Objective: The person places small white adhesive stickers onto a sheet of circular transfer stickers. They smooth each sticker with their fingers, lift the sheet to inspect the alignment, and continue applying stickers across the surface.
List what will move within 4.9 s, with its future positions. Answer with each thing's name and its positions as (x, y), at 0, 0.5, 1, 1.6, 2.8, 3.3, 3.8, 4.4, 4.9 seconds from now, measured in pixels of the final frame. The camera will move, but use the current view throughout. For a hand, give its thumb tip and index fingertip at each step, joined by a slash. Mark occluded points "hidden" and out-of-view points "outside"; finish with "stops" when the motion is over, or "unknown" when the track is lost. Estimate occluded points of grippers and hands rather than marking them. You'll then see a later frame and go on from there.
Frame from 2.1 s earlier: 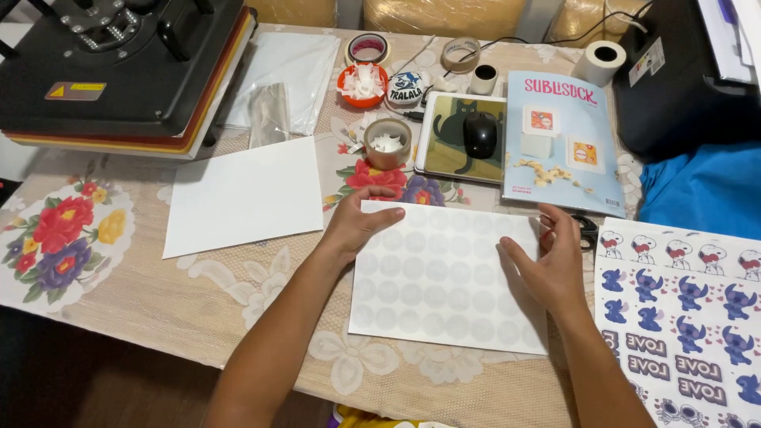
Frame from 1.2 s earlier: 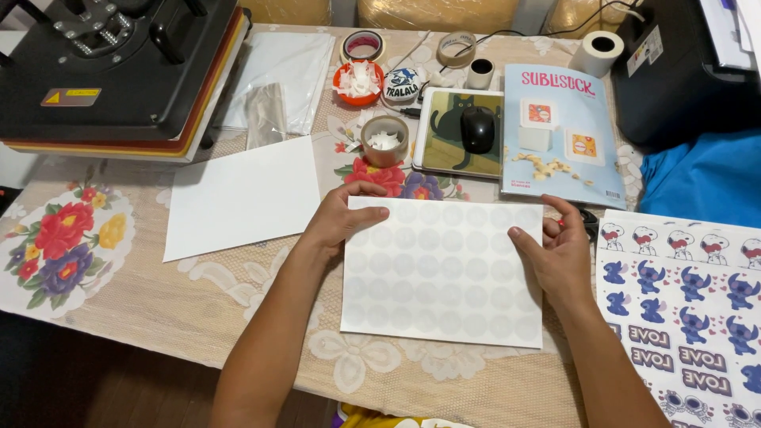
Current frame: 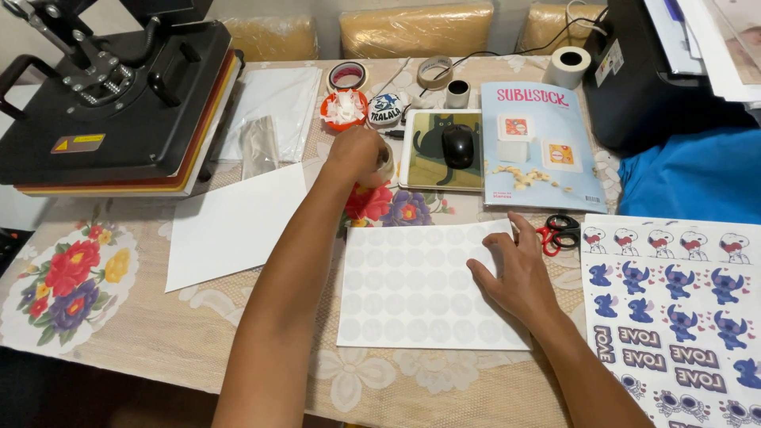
small white adhesive strip: hidden hidden (369, 152) (388, 157) (463, 254) (461, 258) stops
left hand: (378, 171)/(383, 162) (377, 156)/(381, 155) (366, 159)/(372, 147) (391, 153)/(392, 143) (456, 252)/(458, 236) (456, 256)/(458, 242) (459, 260)/(459, 238) (465, 262)/(460, 240) (464, 264)/(461, 245)
right hand: (472, 262)/(487, 245) (474, 266)/(488, 248) (475, 267)/(488, 248) (475, 267)/(490, 247) (481, 255)/(471, 254) (483, 257)/(469, 259) (477, 262)/(466, 263) stops

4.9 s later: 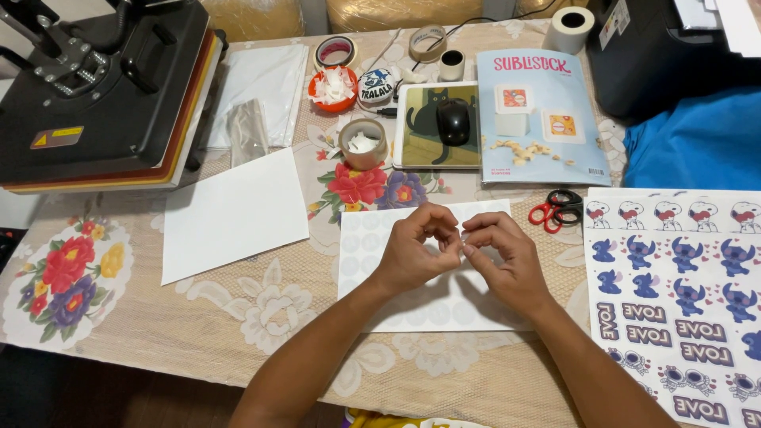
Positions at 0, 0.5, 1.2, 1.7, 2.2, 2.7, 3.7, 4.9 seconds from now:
small white adhesive strip: (463, 241) (462, 241) (458, 246) (459, 248) (461, 245) (460, 242) (473, 227) (502, 220)
left hand: (462, 244)/(457, 225) (456, 243)/(456, 221) (458, 236)/(462, 238) (455, 247)/(458, 248) (460, 244)/(460, 244) (460, 245)/(460, 245) (325, 144)/(332, 144) (414, 266)/(409, 220)
right hand: (466, 246)/(465, 246) (462, 247)/(466, 242) (466, 247)/(462, 244) (472, 243)/(463, 246) (468, 240)/(468, 239) (462, 250)/(465, 242) (469, 243)/(470, 249) (545, 201)/(503, 211)

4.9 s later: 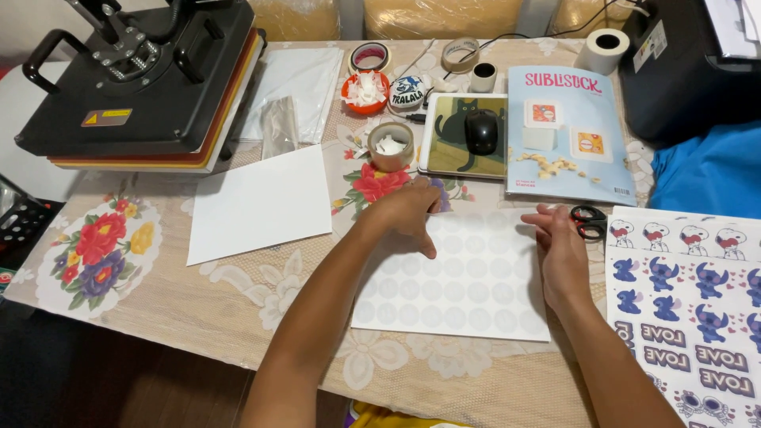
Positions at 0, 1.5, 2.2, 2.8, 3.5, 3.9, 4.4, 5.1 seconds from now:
small white adhesive strip: (523, 226) (517, 224) (474, 185) (451, 197) (469, 205) (542, 179) (553, 229) (569, 215)
left hand: (431, 264)/(429, 220) (435, 222)/(433, 215) (440, 222)/(444, 205) (440, 221)/(449, 203) (441, 222)/(449, 212) stops
right hand: (568, 210)/(525, 217) (558, 213)/(522, 215) (483, 187)/(474, 178) (460, 193)/(449, 189) (480, 193)/(468, 193) (561, 185)/(551, 180) (547, 267)/(568, 235) (545, 270)/(581, 233)

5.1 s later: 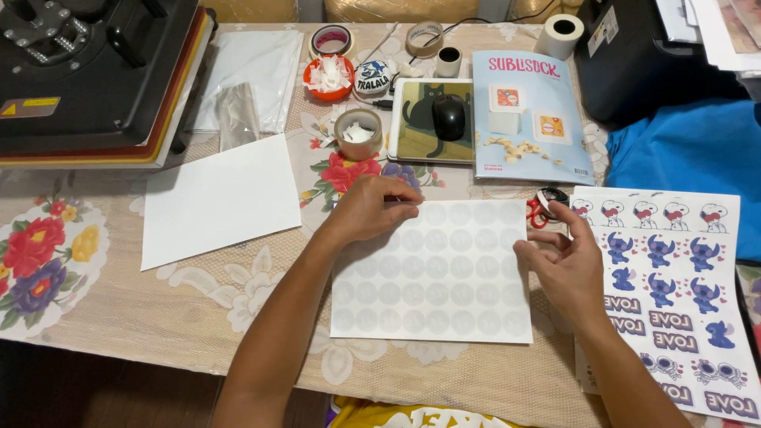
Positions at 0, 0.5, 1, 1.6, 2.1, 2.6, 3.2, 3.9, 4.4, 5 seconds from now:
white sheet of circular stickers: (432, 269) (446, 271) (465, 220) (470, 237) (483, 268) (486, 264) stops
small white adhesive strip: (542, 200) (574, 170) (688, 174) (709, 177) (534, 221) (506, 223) (508, 216) (520, 223) (526, 221) (529, 226)
left hand: (416, 214)/(423, 202) (403, 215)/(405, 178) (349, 197)/(338, 184) (373, 211)/(363, 193) (399, 232)/(394, 212) (409, 213)/(407, 197) (410, 207)/(408, 194) stops
right hand: (522, 255)/(554, 217) (529, 216)/(582, 173) (595, 224)/(696, 184) (588, 221)/(698, 181) (554, 236)/(553, 209) (516, 232)/(505, 224) (526, 223)/(504, 220) (541, 226)/(520, 221) (538, 229)/(518, 220) (537, 241)/(518, 227)

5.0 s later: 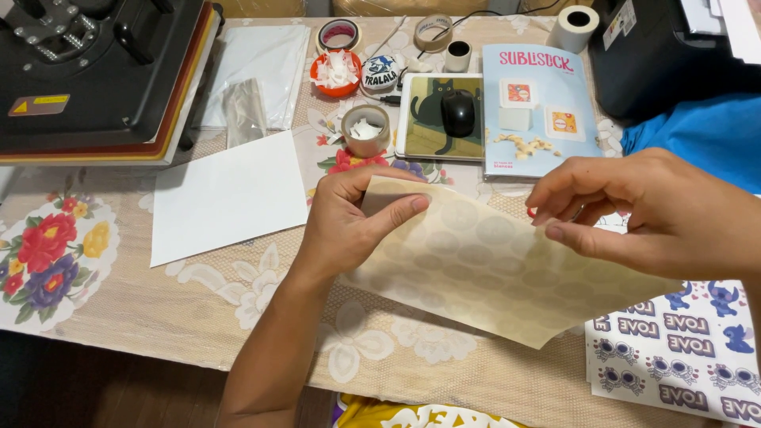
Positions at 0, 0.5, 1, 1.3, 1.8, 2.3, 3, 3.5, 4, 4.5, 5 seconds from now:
white sheet of circular stickers: (502, 259) (473, 263) (449, 252) (447, 245) (453, 239) (454, 240) (453, 242) (453, 245) (450, 240) (437, 241) (422, 250)
small white adhesive strip: (541, 221) (503, 189) (459, 173) (451, 166) (457, 162) (458, 175) (453, 171) (457, 171) hidden hidden hidden
left hand: (425, 201)/(420, 187) (398, 192)/(395, 179) (368, 193)/(359, 173) (401, 191)/(378, 149) (458, 201)/(454, 165) (455, 200)/(453, 168) (454, 201)/(453, 168) (454, 197)/(453, 172) (457, 185)/(453, 178) (431, 168)/(419, 182) (413, 198)/(411, 192)
right hand: (550, 236)/(530, 222) (502, 220)/(487, 185) (460, 197)/(452, 180) (456, 186)/(447, 169) (462, 179)/(454, 162) (466, 181)/(453, 172) (461, 176)/(455, 168) (464, 179)/(460, 164) (490, 177)/(487, 152) (510, 228)/(502, 217) (490, 224)/(497, 201)

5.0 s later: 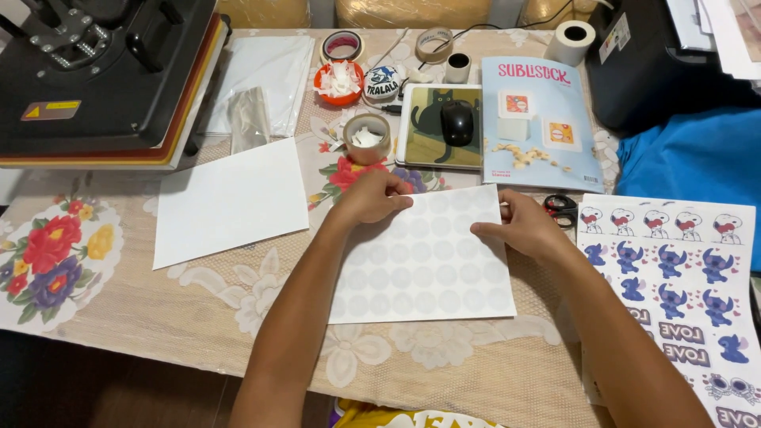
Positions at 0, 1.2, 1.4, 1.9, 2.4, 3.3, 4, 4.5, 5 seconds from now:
small white adhesive strip: hidden hidden hidden hidden (422, 162) (452, 189) stops
left hand: (411, 205)/(410, 200) (373, 139)/(376, 131) (383, 145)/(386, 137) (378, 140)/(381, 137) (423, 165)/(423, 162) (450, 186)/(451, 194) (448, 189)/(454, 194) stops
right hand: (486, 232)/(493, 209) (452, 206)/(466, 184) (452, 206)/(466, 186) (454, 206)/(467, 189) (454, 200)/(466, 179) (460, 194)/(453, 186) (461, 196)/(450, 188) (460, 195)/(469, 185) (449, 201)/(455, 194)

